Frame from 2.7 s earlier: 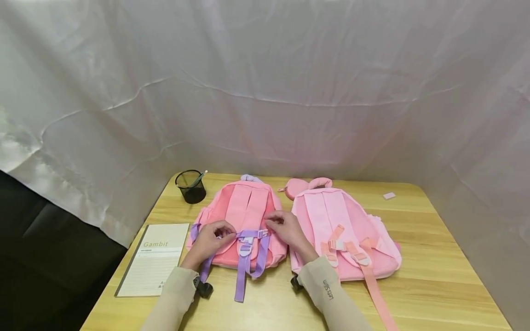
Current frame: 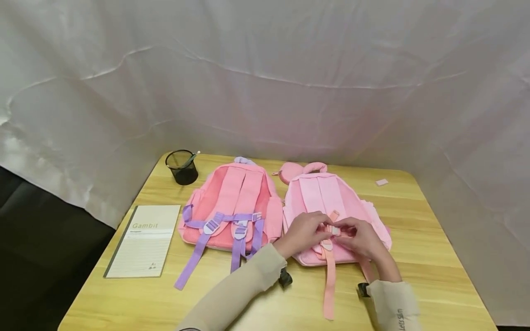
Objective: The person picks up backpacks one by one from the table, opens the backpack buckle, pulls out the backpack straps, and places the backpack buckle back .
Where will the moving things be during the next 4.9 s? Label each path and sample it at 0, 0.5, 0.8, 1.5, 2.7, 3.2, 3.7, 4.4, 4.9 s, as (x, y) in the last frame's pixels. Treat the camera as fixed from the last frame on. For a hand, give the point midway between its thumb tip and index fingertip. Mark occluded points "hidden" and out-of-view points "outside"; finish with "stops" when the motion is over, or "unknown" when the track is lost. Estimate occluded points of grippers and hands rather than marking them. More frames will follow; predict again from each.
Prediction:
left hand: (333, 229) (331, 230) (331, 230) (328, 225) (324, 223) stops
right hand: (336, 231) (336, 232) (336, 233) (347, 221) (328, 228) stops

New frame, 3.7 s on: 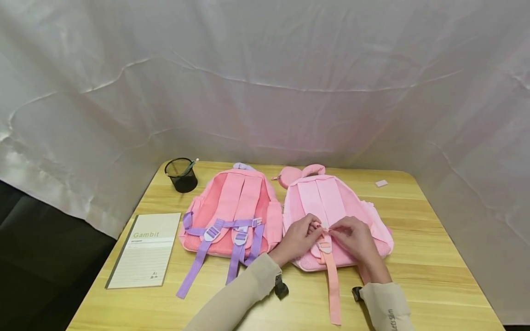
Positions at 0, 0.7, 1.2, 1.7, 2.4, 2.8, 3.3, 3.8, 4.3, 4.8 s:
right hand: (331, 231) (330, 230) (331, 230) (329, 230) (330, 224) (331, 225) (331, 221) (335, 213) stops

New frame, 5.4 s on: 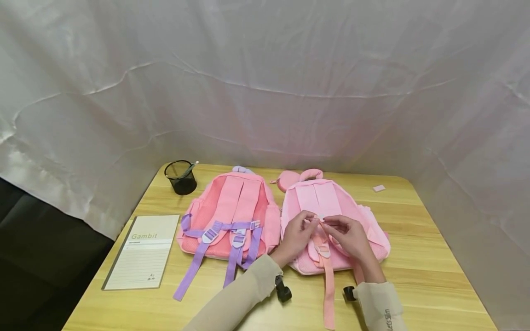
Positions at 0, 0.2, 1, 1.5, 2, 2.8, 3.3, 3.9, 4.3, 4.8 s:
left hand: (320, 219) (320, 219) (320, 221) (321, 223) (323, 228) (324, 229) (323, 231) stops

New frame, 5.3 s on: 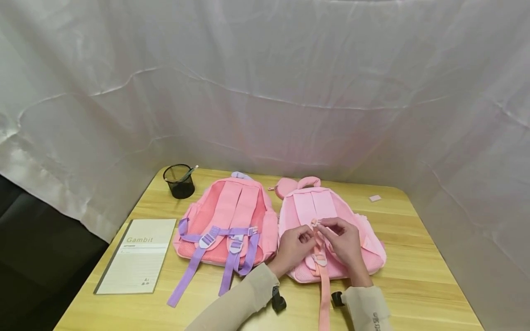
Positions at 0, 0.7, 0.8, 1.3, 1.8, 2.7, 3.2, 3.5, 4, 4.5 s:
left hand: (317, 240) (320, 227) (321, 224) (317, 221) (316, 220) (321, 230) (320, 237) (319, 239) (320, 238) (319, 243)
right hand: (321, 225) (326, 222) (326, 222) (324, 225) (323, 221) (322, 221) (321, 222) (322, 222) (324, 220) (340, 220)

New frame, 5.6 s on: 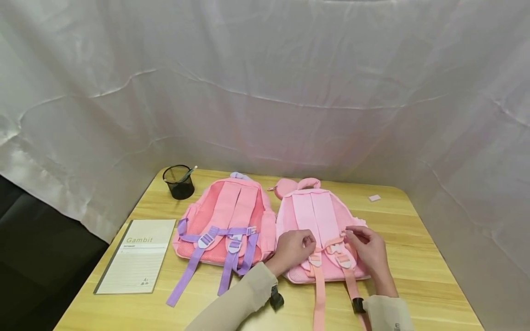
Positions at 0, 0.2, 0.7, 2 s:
left hand: (315, 244) (316, 245) (315, 245) (304, 226)

